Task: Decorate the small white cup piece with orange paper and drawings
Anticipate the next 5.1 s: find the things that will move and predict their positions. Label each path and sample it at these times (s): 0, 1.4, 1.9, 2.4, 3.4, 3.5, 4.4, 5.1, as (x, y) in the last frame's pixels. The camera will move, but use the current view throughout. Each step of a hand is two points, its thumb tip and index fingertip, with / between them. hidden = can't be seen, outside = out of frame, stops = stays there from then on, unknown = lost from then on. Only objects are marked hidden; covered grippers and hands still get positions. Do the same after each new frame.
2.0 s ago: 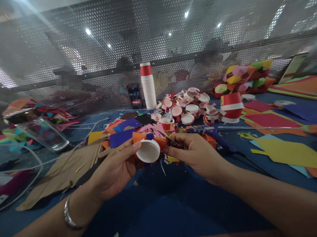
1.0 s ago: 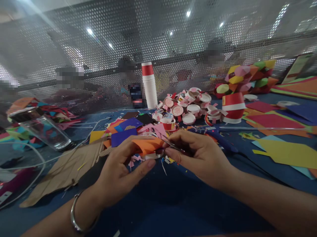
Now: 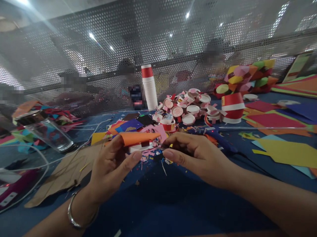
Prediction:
small white cup piece: (136, 149) (137, 152) (137, 153) (137, 153) (147, 157) (147, 157) (148, 159) (148, 160)
orange paper sheet: (138, 138) (137, 141) (137, 141) (137, 138) (149, 145) (149, 145) (149, 147) (149, 149)
small metal snips: (169, 147) (165, 147) (165, 148) (165, 148) (161, 155) (161, 155) (160, 157) (160, 158)
left hand: (142, 149)/(144, 135) (142, 154)/(148, 138) (142, 155)/(148, 138) (142, 155)/(146, 137) (148, 159)/(154, 142) (148, 160)/(154, 143) (148, 164)/(156, 146) (148, 166)/(158, 147)
right hand: (161, 153)/(162, 153) (161, 151)/(160, 153) (161, 150)/(164, 156) (161, 150)/(162, 156) (160, 157)/(167, 162) (160, 157)/(169, 163) (161, 159)/(166, 163) (160, 162)/(169, 166)

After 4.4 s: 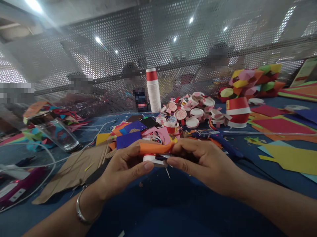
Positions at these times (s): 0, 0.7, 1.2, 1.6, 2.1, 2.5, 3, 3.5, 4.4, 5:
orange paper sheet: (155, 149) (155, 151) (155, 152) (155, 150) (155, 149) (154, 148) (155, 148) (155, 148) (164, 143) (163, 145)
left hand: (153, 165)/(162, 147) (153, 167)/(163, 148) (157, 166)/(165, 152) (158, 165)/(163, 153) (158, 164)/(159, 157) (157, 163)/(156, 158) (161, 163)/(162, 161) (162, 165)/(163, 162) (157, 159)/(155, 150) (157, 160)/(154, 155)
right hand: (166, 160)/(171, 165) (165, 163)/(174, 168) (165, 163)/(173, 167) (166, 164)/(172, 166) (165, 166)/(172, 166) (166, 164)/(171, 167) (164, 161)/(172, 165) (165, 159)/(170, 166) (165, 155)/(168, 159) (165, 156)/(170, 162)

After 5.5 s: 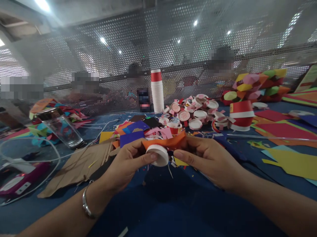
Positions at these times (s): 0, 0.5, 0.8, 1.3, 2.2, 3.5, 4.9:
small white cup piece: (158, 155) (158, 156) (156, 155) (147, 144) (163, 160) (164, 163) (160, 159)
orange paper sheet: (168, 142) (169, 143) (160, 141) (153, 131) (165, 147) (166, 147) (156, 145)
small metal snips: (171, 152) (172, 152) (172, 150) (174, 143) (174, 150) hidden (170, 146)
left hand: (160, 155)/(158, 150) (161, 156)/(162, 149) (159, 154)/(160, 149) (151, 142)/(150, 138) (167, 160)/(169, 149) (169, 163)/(170, 154) (165, 159)/(163, 152)
right hand: (173, 152)/(178, 159) (173, 152)/(176, 157) (173, 151)/(182, 161) (174, 146)/(182, 155) (172, 153)/(176, 160) (171, 155)/(177, 161) (173, 145)/(182, 158)

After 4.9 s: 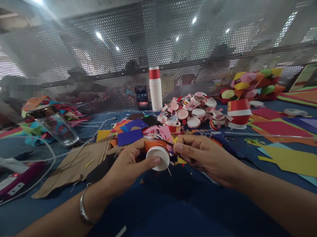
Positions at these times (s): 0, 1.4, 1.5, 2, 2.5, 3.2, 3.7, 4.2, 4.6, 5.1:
small white cup piece: (158, 158) (153, 154) (153, 155) (160, 160) (161, 162) (161, 159) (158, 158) (158, 156) stops
orange paper sheet: (155, 144) (153, 140) (154, 140) (161, 146) (161, 147) (164, 145) (163, 145) (166, 145) (170, 153) (171, 155)
small metal snips: (169, 145) (170, 150) (170, 150) (172, 151) (172, 151) (173, 150) (173, 150) (173, 148) stops
left hand: (163, 158)/(161, 151) (161, 157)/(155, 149) (161, 157)/(155, 149) (168, 164)/(156, 153) (168, 167)/(157, 155) (165, 164)/(161, 153) (161, 158)/(157, 153) (160, 156)/(153, 148) (160, 154)/(154, 147) (160, 154)/(155, 144)
right hand: (171, 143)/(180, 157) (168, 151)/(176, 158) (168, 152)/(176, 159) (169, 154)/(175, 162) (170, 153)/(177, 163) (170, 151)/(179, 162) (170, 151)/(181, 161) (170, 149)/(181, 160) (170, 148)/(179, 158) (170, 149)/(178, 159)

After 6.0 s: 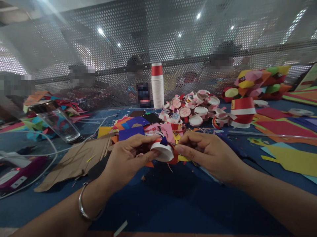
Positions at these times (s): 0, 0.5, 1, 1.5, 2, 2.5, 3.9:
small white cup piece: (162, 151) (135, 127) (123, 120) (157, 151) stops
orange paper sheet: (174, 158) (149, 142) (138, 141) (147, 177) stops
small metal snips: (173, 145) (172, 139) (178, 136) (172, 141) (170, 149) (169, 152) (168, 153)
left hand: (162, 152)/(161, 139) (136, 126)/(133, 123) (129, 127)/(121, 116) (161, 155)/(161, 145) (160, 156)/(160, 149) stops
right hand: (173, 147)/(179, 155) (172, 143)/(178, 148) (174, 136)/(179, 144) (171, 144)/(174, 148) (169, 153)/(173, 153) (168, 159)/(170, 157) (170, 157)/(173, 159)

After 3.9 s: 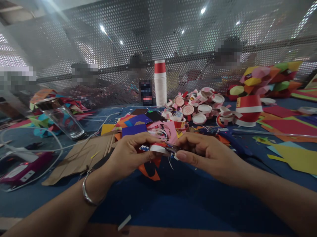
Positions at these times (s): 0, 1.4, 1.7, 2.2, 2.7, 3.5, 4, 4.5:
small white cup piece: (160, 149) (160, 149) (160, 150) (156, 145) (163, 154) (157, 143) (162, 141) (175, 141)
small metal snips: (172, 149) (173, 149) (176, 141) (178, 134) (177, 140) (198, 118) (188, 126) (202, 125)
left hand: (164, 153)/(163, 148) (164, 153)/(164, 144) (164, 152)/(162, 146) (161, 140)/(159, 139) (169, 150)/(166, 144) (158, 144)/(144, 113) (154, 150)/(160, 127) (156, 145)/(146, 117)
right hand: (173, 154)/(176, 156) (175, 150)/(181, 157) (176, 143)/(181, 149) (179, 134)/(180, 143) (173, 148)/(177, 146) (187, 125)/(193, 134) (178, 131)/(184, 145) (181, 133)/(193, 136)

